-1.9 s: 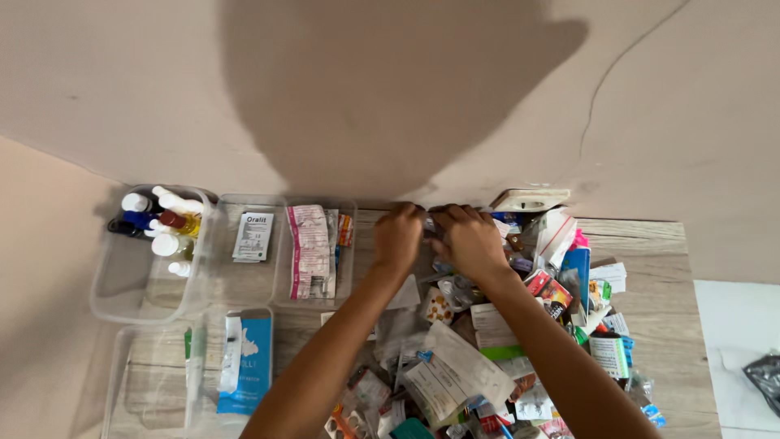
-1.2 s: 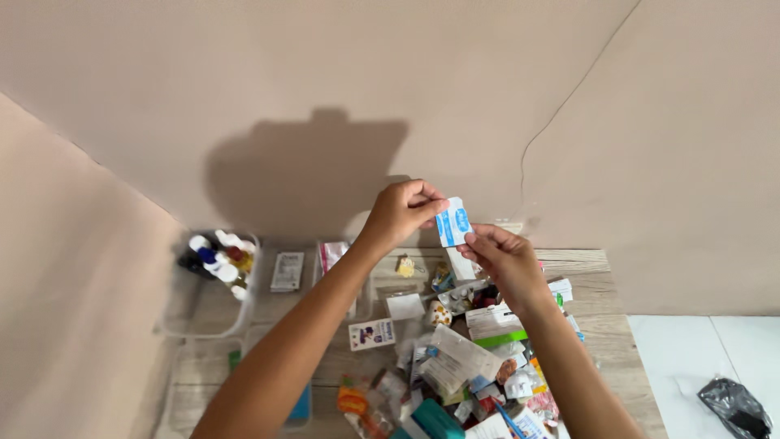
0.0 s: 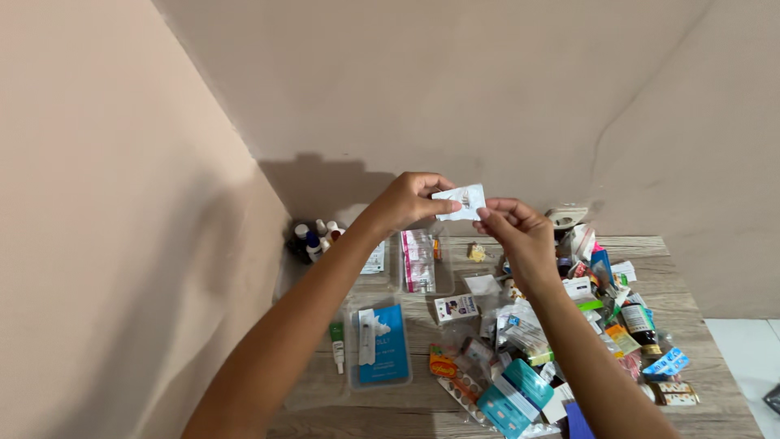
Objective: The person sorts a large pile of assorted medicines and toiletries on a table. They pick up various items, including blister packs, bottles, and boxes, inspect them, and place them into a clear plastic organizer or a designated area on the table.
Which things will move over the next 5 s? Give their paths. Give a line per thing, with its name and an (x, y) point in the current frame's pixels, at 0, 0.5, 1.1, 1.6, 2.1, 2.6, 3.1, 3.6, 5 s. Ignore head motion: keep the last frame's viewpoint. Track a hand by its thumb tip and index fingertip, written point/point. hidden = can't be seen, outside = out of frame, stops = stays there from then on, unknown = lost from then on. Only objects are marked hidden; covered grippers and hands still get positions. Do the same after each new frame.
blue and white sachet: (459, 202) (431, 227) (406, 252) (408, 249) stops
gold foil pill strip: hidden hidden (501, 253) (501, 253) (501, 253) (499, 251) (499, 251) (539, 228) (566, 218)
left hand: (459, 207)/(459, 197) (418, 226)/(423, 219) (397, 260)/(403, 242) (395, 251)/(400, 246) (476, 243)/(476, 236) (497, 257)/(492, 244) (497, 258)/(491, 249) (531, 230)/(529, 226) (546, 206)/(550, 207)
right hand: (486, 212)/(483, 203) (455, 234)/(454, 228) (411, 252)/(408, 243) (458, 243)/(451, 242) (516, 253)/(512, 247) (515, 258)/(507, 244) (507, 254)/(508, 246) (556, 221)/(546, 221) (601, 211)/(587, 208)

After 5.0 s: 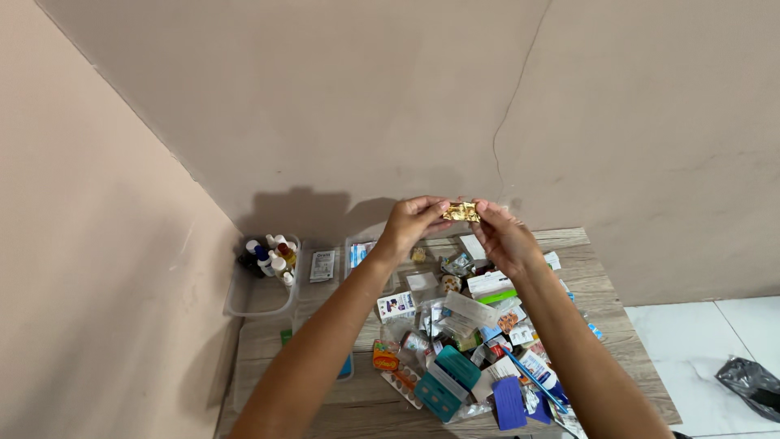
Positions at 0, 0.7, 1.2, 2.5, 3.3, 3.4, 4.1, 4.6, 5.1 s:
gold foil pill strip: (461, 212) (462, 221) (458, 219) (458, 208) (427, 199) (427, 197) (358, 189) (403, 212) (371, 220)
left hand: (443, 204)/(451, 205) (444, 212)/(454, 213) (444, 221)/(449, 215) (442, 208)/(450, 207) (423, 196)/(422, 193) (422, 195)/(418, 193) (354, 197)/(354, 195) (395, 209)/(399, 200) (360, 223)/(359, 218)
right hand: (485, 203)/(476, 202) (462, 221)/(461, 206) (456, 237)/(463, 237) (459, 228)/(451, 220) (492, 228)/(477, 221) (493, 226)/(475, 223) (488, 207)/(476, 207) (445, 215)/(438, 220) (381, 217)/(380, 220)

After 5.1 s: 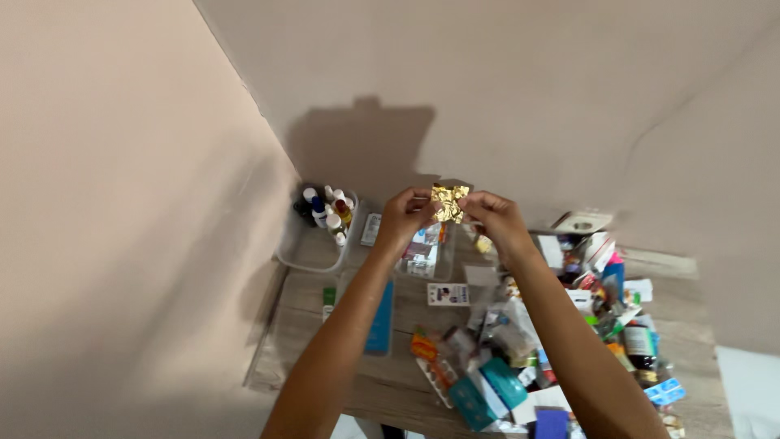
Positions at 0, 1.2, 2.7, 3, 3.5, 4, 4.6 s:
gold foil pill strip: (450, 204) (417, 238) (420, 231) stops
small blue foil packet: hidden hidden (547, 243) (542, 244) (554, 252) (607, 248) (591, 248)
left hand: (438, 205)/(436, 198) (409, 264)/(410, 242) (541, 284)/(550, 264) (533, 285)/(536, 269) (533, 251)/(530, 243) (610, 258)/(599, 248) (565, 238)/(574, 230)
right hand: (464, 204)/(461, 207) (426, 241)/(433, 233) (559, 249)/(564, 252) (548, 248)/(561, 248) (577, 260)/(573, 258) (634, 255)/(625, 247) (607, 251)/(604, 232)

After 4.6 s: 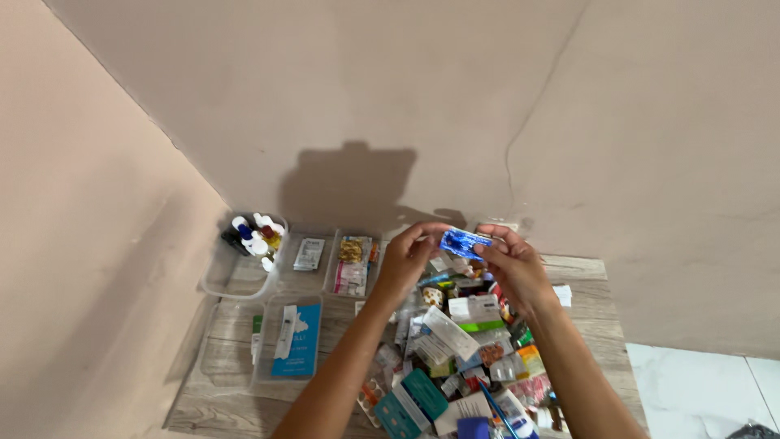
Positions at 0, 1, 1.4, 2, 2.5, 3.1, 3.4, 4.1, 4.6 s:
small blue foil packet: (464, 244) (361, 242) (368, 254) stops
blue Panadol box: (522, 281) (522, 281) (522, 281) (522, 281) (522, 281) (514, 273) (524, 251) (491, 225) (449, 226)
left hand: (437, 237)/(448, 230) (355, 251)/(357, 247) (367, 268)/(368, 255) (402, 246)/(404, 240) (485, 273)/(481, 260) (498, 265)/(496, 258) (520, 283)/(505, 237) (452, 225)/(453, 214) (426, 217)/(426, 222)
right hand: (480, 246)/(478, 230) (375, 233)/(370, 232) (377, 244)/(371, 240) (448, 241)/(447, 236) (523, 286)/(533, 279) (517, 276)/(519, 282) (539, 261)/(541, 259) (519, 241)/(515, 228) (473, 246)/(480, 240)

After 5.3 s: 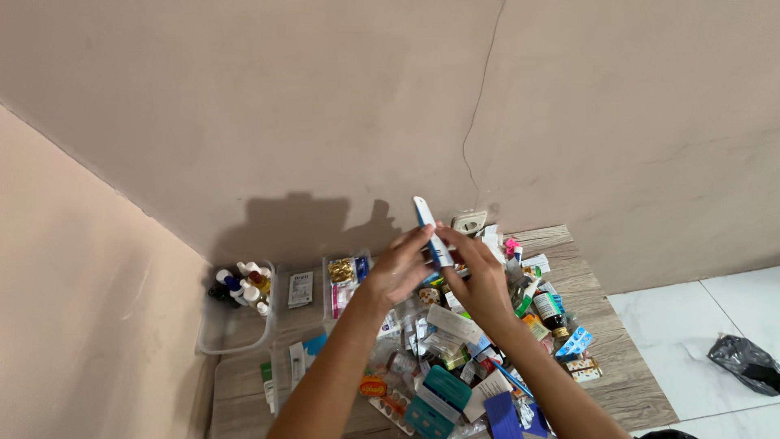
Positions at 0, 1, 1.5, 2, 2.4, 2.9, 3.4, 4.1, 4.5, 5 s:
blue Panadol box: (431, 237) (405, 269) (396, 261) (417, 293) (436, 288) stops
white blister pack: hidden (440, 237) (453, 235) (476, 222) (466, 226) (438, 243) (424, 246) (348, 257) (344, 276) (346, 287)
left hand: (429, 224)/(443, 227) (417, 273)/(421, 274) (407, 258)/(414, 251) (429, 288)/(417, 265) (444, 231)/(451, 233) (409, 238)/(420, 232) (397, 240)/(409, 234) (344, 277)/(341, 260) (332, 291)/(332, 280) (322, 285)/(323, 281)
right hand: (445, 263)/(444, 231) (453, 243)/(445, 232) (481, 236)/(476, 232) (502, 224)/(501, 218) (465, 260)/(450, 243) (482, 232)/(477, 221) (468, 234)/(458, 230) (363, 233)/(360, 231) (353, 260)/(350, 250) (339, 284)/(334, 283)

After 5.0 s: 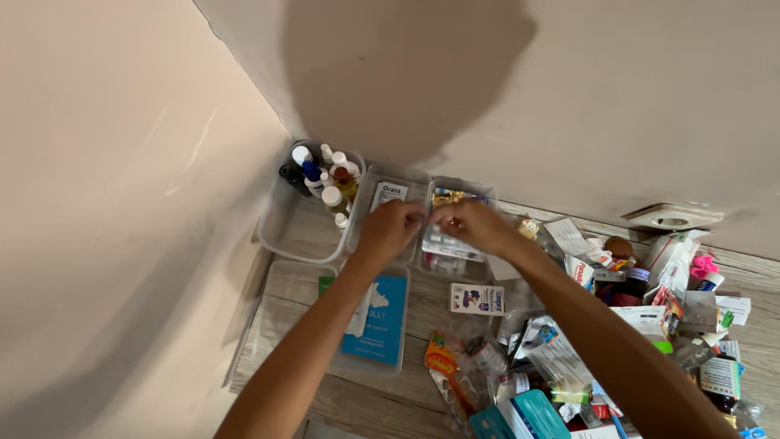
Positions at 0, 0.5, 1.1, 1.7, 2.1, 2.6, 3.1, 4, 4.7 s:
white blister pack: (452, 240) (458, 235) (437, 245) (452, 255) stops
blue and white inhaler stick: (711, 284) (711, 284) (711, 284) (697, 286) (689, 286) (681, 287) outside (491, 130) (513, 164)
left hand: (421, 223)/(424, 217) (418, 213)/(423, 210) (429, 235)/(440, 216) (543, 247)/(550, 236) (637, 281)/(643, 269) (657, 292)/(663, 280) (757, 243)/(745, 223) (498, 102)/(506, 68) (530, 128)/(541, 121)
right hand: (440, 229)/(434, 224) (468, 217)/(463, 205) (447, 232)/(449, 213) (622, 260)/(612, 252) (699, 299)/(694, 290) (651, 284)/(673, 282) outside (508, 165)/(492, 151) (495, 191)/(492, 174)

